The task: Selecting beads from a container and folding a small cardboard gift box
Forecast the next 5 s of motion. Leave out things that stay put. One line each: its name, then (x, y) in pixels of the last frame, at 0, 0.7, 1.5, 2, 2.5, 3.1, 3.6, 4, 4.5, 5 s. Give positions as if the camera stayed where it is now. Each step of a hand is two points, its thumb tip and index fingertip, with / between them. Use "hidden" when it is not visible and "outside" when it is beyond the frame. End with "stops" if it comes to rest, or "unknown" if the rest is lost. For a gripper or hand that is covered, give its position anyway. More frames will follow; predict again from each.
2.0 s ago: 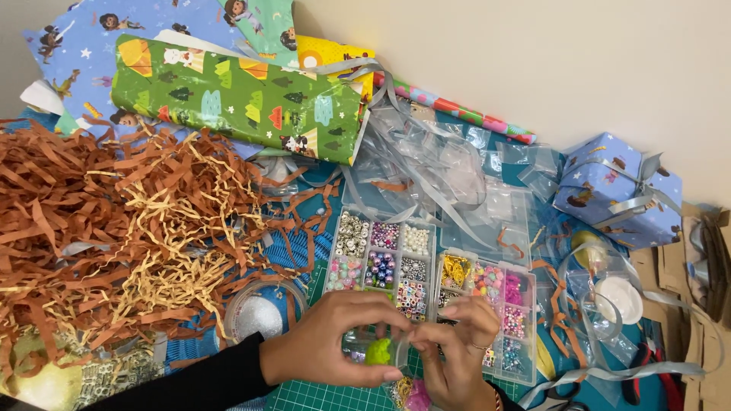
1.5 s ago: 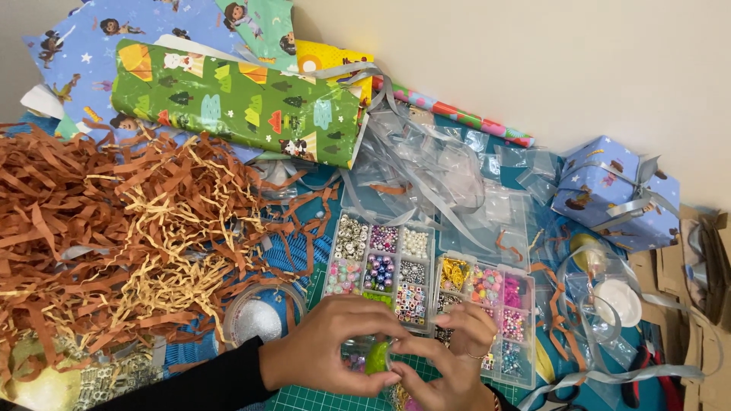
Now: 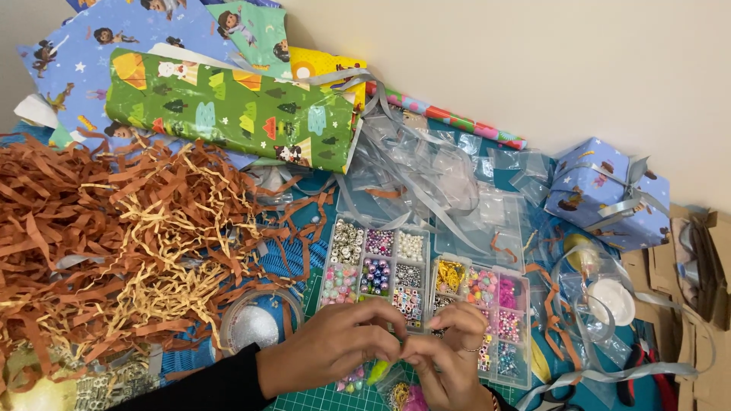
small clear bag of lime green beads: (379, 369) (398, 381) (360, 313) (354, 295) (368, 309) (359, 300) (343, 314) (346, 314) (359, 311) (360, 309)
left hand: (382, 342)/(397, 354) (391, 404)/(393, 364) (370, 308)/(368, 295) (368, 308)/(365, 281) (381, 328)/(378, 294) (370, 311)/(369, 284) (350, 304)/(368, 282) (353, 304)/(370, 284) (370, 306)/(369, 280) (371, 310)/(371, 285)
right hand: (411, 352)/(400, 350) (417, 377)/(410, 379) (386, 319)/(383, 314) (359, 321)/(370, 326) (407, 292)/(398, 274) (396, 306)/(390, 295) (377, 315)/(373, 320) (362, 318)/(373, 316) (366, 319)/(370, 323) (374, 318)/(374, 323)

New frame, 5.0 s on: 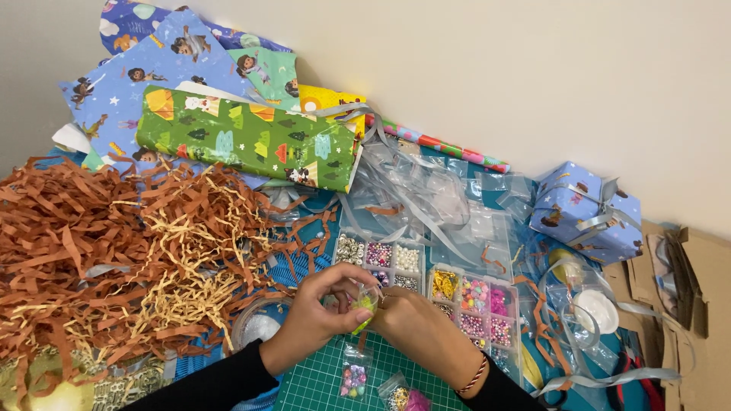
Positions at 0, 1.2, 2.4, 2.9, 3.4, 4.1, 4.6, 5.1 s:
small clear bag of lime green beads: (363, 308) (367, 302) (374, 301) (362, 287) (364, 295) (366, 300) (372, 303) (375, 312)
left hand: (373, 308)/(373, 287) (378, 314)/(378, 285) (382, 317)/(382, 283) (371, 298)/(367, 272) (373, 308)/(370, 278) (379, 313)/(373, 284) (373, 306)/(380, 283) (382, 324)/(388, 306)
right hand: (375, 323)/(375, 327) (405, 289)/(402, 275) (407, 287)/(397, 282) (386, 295)/(391, 295) (385, 302)/(388, 294) (400, 279)/(400, 272) (381, 298)/(382, 290) (383, 310)/(388, 305)

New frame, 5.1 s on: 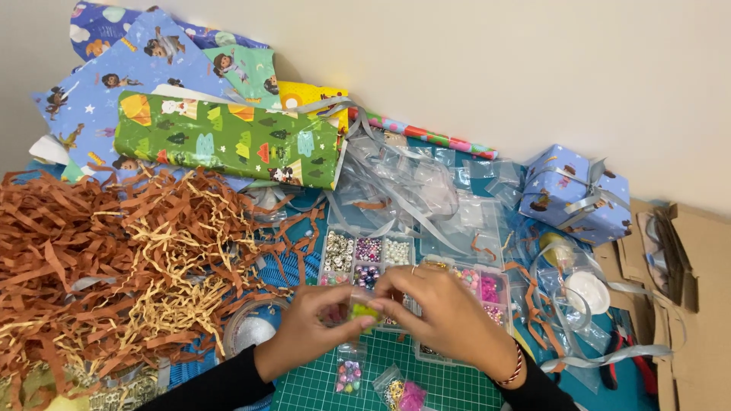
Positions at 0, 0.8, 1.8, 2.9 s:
small clear bag of lime green beads: (364, 309) outside outside (379, 357)
left hand: (372, 321)/(377, 303) (408, 409)/outside outside/(384, 410) outside/(349, 396)
right hand: (371, 307)/(376, 301) outside/(413, 410) outside/(398, 403) outside/(413, 403)

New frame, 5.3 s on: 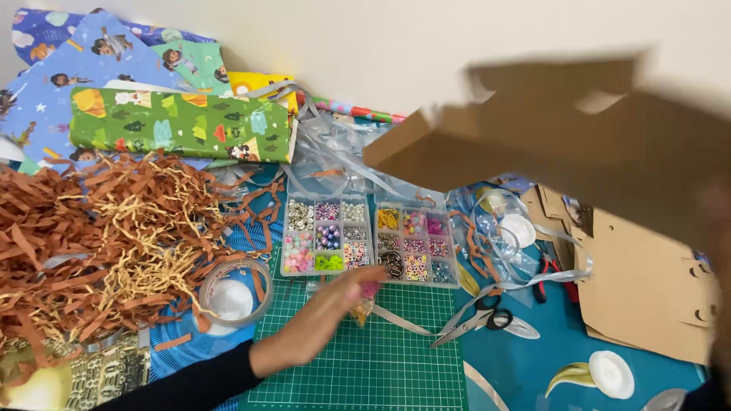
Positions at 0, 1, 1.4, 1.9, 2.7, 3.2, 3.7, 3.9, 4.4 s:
brown cardboard folding gift box: (560, 143) (351, 302) (344, 310) (344, 299) (342, 292) (343, 286) (340, 284) (344, 282) (360, 267)
left hand: (349, 287)/(379, 265) (286, 272)/(294, 236) outside/(396, 409) (397, 373)/(354, 390) (389, 377)/(374, 387) (382, 378)/(374, 392) (371, 390)/(363, 385) (372, 380)/(357, 372) (434, 288)/(401, 290)
right hand: (619, 274)/(645, 233) (441, 336)/(456, 340) (438, 360)/(422, 348) (425, 395)/(424, 386) (398, 388)/(399, 384) (402, 382)/(394, 377) (390, 372)/(372, 360) (419, 348)/(399, 336) (415, 340)/(414, 339)

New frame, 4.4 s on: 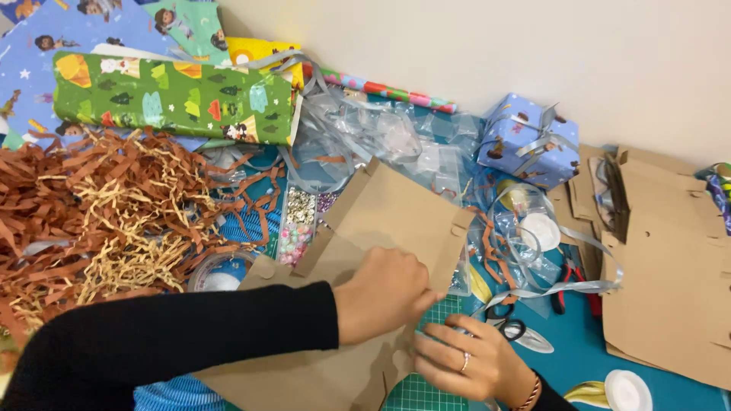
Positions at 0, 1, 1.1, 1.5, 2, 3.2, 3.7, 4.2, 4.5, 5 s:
brown cardboard folding gift box: (360, 274) (340, 298) (344, 295) (339, 289) (343, 285) (329, 290) (335, 297) (333, 299) (348, 312) (351, 319)
left hand: (441, 299)/(405, 297) (365, 358)/(398, 329) (367, 359)/(398, 325) (386, 345)/(408, 313) (391, 358)/(399, 312) (374, 359)/(397, 317) (312, 345)/(305, 326) outside/(296, 408) outside outside/(342, 405)
right hand: (416, 361)/(414, 360) (414, 361)/(409, 360) (416, 354)/(404, 359) (406, 351)/(416, 356) (419, 350)/(425, 341) (402, 338)/(403, 335) (416, 306)/(414, 312) outside outside outside

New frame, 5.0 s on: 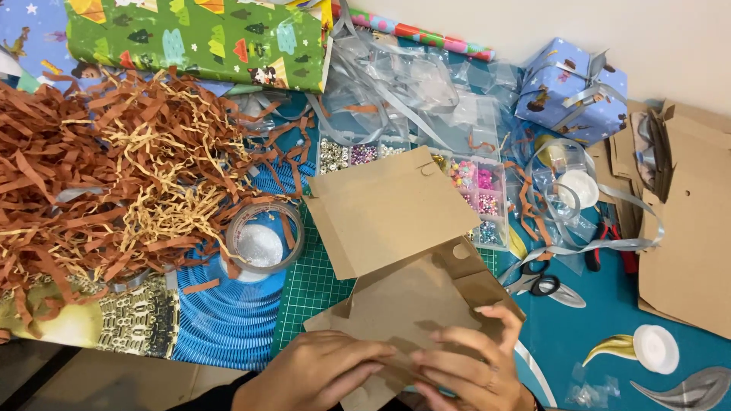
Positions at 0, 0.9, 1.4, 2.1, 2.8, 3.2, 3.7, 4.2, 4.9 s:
brown cardboard folding gift box: (400, 268) (356, 309) (311, 311) (320, 301) (315, 304) (314, 302) (312, 301) (313, 307) (326, 307)
left hand: (377, 369)/(392, 350) outside/(507, 400) (447, 396)/(460, 338) (451, 368)/(462, 329) (444, 359)/(438, 332) (441, 347)/(433, 345) (424, 340)/(407, 344) (405, 335)/(413, 326) (368, 359)/(358, 371)

